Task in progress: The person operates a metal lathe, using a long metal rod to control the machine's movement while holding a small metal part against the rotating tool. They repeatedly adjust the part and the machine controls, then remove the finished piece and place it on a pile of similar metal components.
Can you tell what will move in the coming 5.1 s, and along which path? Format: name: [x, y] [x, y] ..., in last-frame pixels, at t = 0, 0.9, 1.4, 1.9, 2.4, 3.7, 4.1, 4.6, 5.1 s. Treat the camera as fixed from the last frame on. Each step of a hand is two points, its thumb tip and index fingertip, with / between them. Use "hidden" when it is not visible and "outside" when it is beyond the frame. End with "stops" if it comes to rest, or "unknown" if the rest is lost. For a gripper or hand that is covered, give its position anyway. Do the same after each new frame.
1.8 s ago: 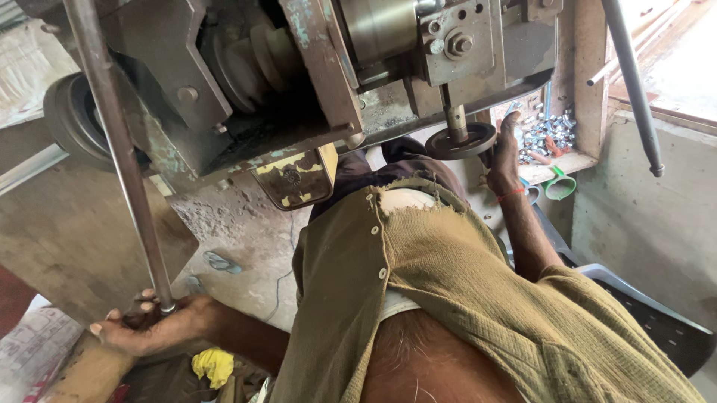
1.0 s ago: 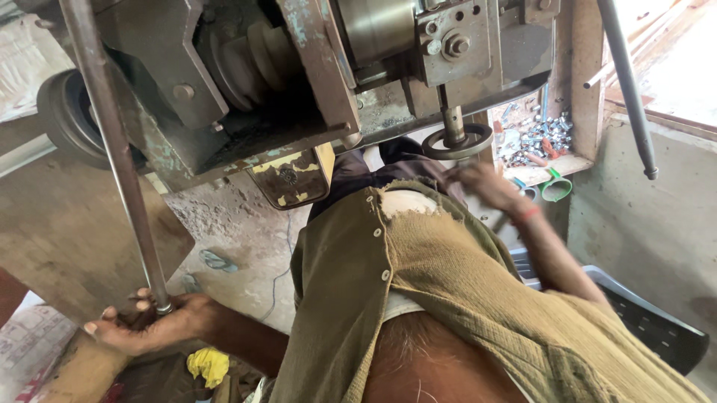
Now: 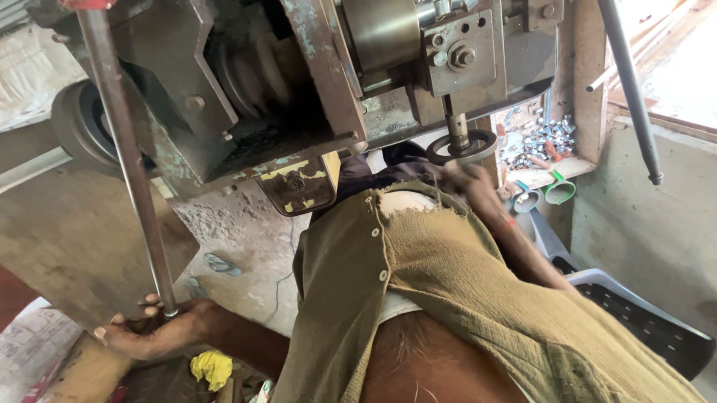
left hand: [104, 336]/[114, 319] [147, 319]/[113, 319] [100, 335]/[112, 318] [141, 332]/[102, 335] [102, 338]/[113, 318] [103, 334]/[109, 317] [92, 336]/[104, 318] [99, 338]/[116, 319] [96, 334]/[109, 315]
right hand: [455, 165]/[454, 177] [522, 126]/[479, 146] [441, 157]/[439, 158] [462, 151]/[458, 154] [477, 151]/[473, 149] [491, 148]/[471, 166] [486, 156]/[475, 163] [446, 158]/[447, 157] [440, 168]/[436, 166]

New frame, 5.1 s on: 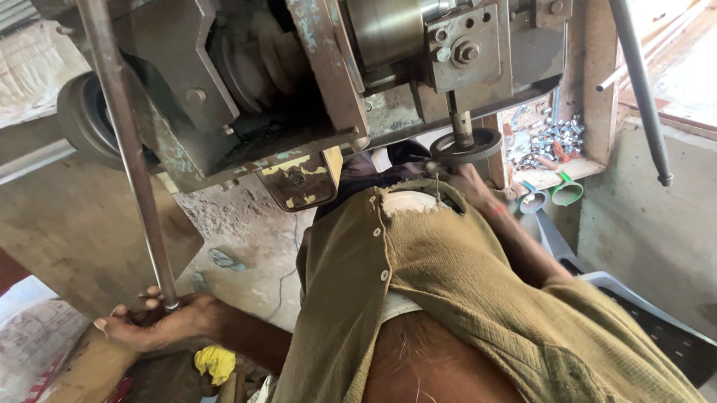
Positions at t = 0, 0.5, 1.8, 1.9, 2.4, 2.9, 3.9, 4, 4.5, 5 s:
left hand: [101, 328]/[113, 309] [104, 327]/[119, 307] [109, 330]/[113, 315] [137, 300]/[104, 311] [112, 329]/[110, 308] [110, 326]/[113, 305] [109, 323]/[122, 304] [107, 327]/[118, 308] [145, 306]/[107, 323] [107, 331]/[107, 312]
right hand: [443, 164]/[439, 162] [527, 123]/[491, 129] [438, 170]/[432, 173] [443, 154]/[446, 158] [475, 167]/[465, 159] [513, 132]/[481, 143] [491, 145]/[471, 162] [440, 165]/[430, 161] [437, 172]/[427, 160] [464, 168]/[457, 161]

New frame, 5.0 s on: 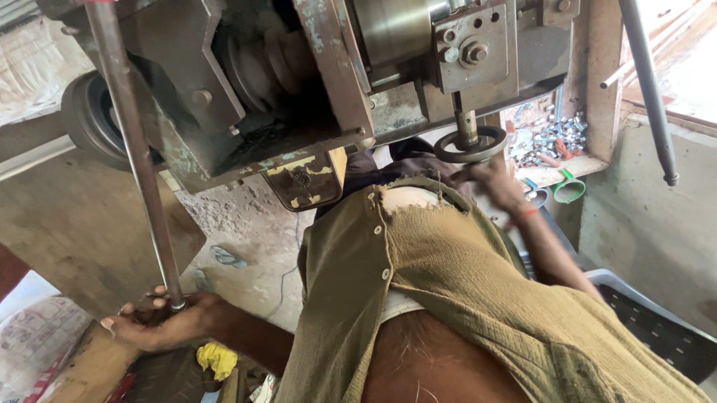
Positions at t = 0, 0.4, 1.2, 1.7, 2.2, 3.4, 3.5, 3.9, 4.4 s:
left hand: [109, 331]/[109, 313] [107, 329]/[115, 311] [107, 331]/[124, 308] [119, 334]/[114, 310] [125, 337]/[128, 311] [109, 328]/[117, 306] [111, 329]/[123, 304] [109, 325]/[124, 306] [109, 326]/[104, 310]
right hand: [465, 170]/[458, 163] [470, 155]/[460, 169] [528, 121]/[502, 121] [442, 151]/[439, 151] [455, 152]/[446, 148] [525, 124]/[488, 132] [527, 123]/[485, 135] [529, 120]/[491, 129] [486, 144]/[478, 142]

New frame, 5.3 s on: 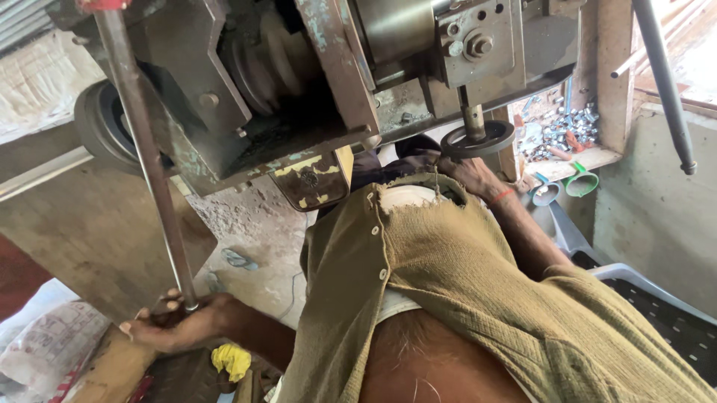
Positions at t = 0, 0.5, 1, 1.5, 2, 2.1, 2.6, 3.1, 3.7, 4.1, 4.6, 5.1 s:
left hand: [125, 334]/[137, 313] [123, 329]/[137, 316] [121, 332]/[128, 310] [119, 328]/[136, 306] [119, 324]/[124, 310] [122, 324]/[124, 311] [123, 327]/[127, 311] [151, 328]/[157, 312] [127, 337]/[139, 313] [162, 312]/[132, 320] [160, 300]/[124, 325] [126, 333]/[136, 311]
right hand: [442, 162]/[440, 163] [452, 164]/[449, 161] [536, 118]/[505, 120] [537, 113]/[491, 134] [489, 147]/[477, 167] [446, 162]/[444, 173] [451, 154]/[449, 155] [439, 152]/[434, 149] [477, 167]/[469, 171] [464, 164]/[460, 171] [537, 119]/[504, 125] [531, 113]/[491, 133]

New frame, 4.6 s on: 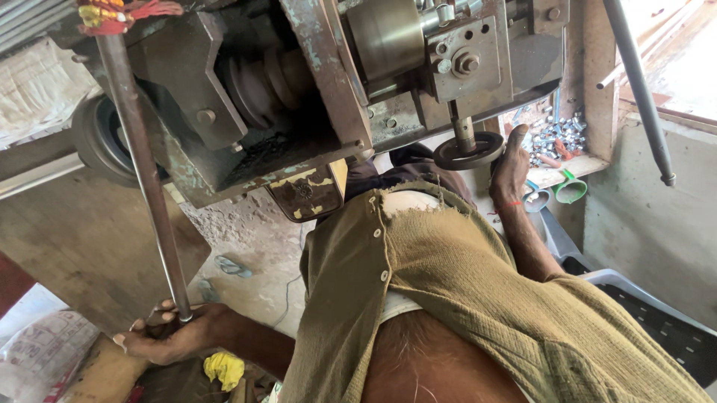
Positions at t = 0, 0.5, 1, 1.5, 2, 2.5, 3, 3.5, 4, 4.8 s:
left hand: [156, 311]/[120, 336] [122, 345]/[132, 322] [135, 331]/[122, 322] [168, 310]/[133, 332] [114, 345]/[129, 324] [112, 346]/[125, 328] [113, 343]/[127, 320] [116, 341]/[130, 322] [118, 340]/[119, 322] [111, 343]/[125, 324]
right hand: [526, 128]/[495, 134] [521, 122]/[483, 142] [493, 154]/[486, 147] [473, 157]/[475, 152] [480, 173]/[473, 176] [504, 139]/[475, 147] [523, 125]/[489, 141] [522, 131]/[484, 150] [491, 161]/[478, 165] [481, 170]/[473, 168]

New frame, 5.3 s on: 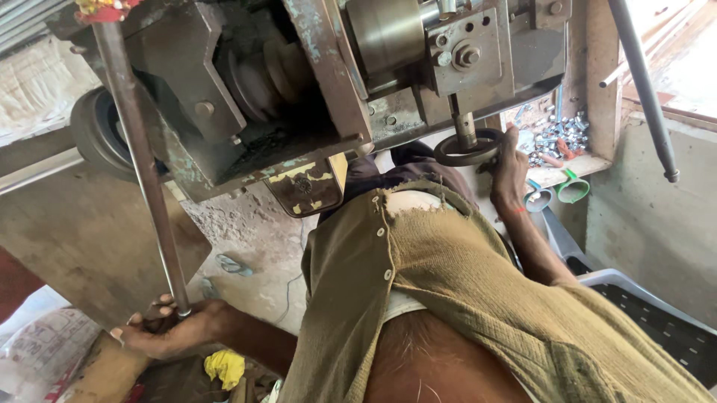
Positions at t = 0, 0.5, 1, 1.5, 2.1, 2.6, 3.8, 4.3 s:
left hand: [116, 338]/[134, 318] [142, 317]/[119, 319] [117, 334]/[135, 315] [123, 336]/[134, 314] [119, 338]/[134, 318] [118, 337]/[134, 317] [165, 306]/[134, 321] [116, 334]/[131, 313]
right hand: [516, 132]/[483, 138] [531, 124]/[499, 127] [497, 146]/[477, 162] [475, 176]/[464, 176] [450, 172]/[443, 173] [496, 143]/[478, 165] [465, 164]/[458, 178] [435, 177]/[434, 160]

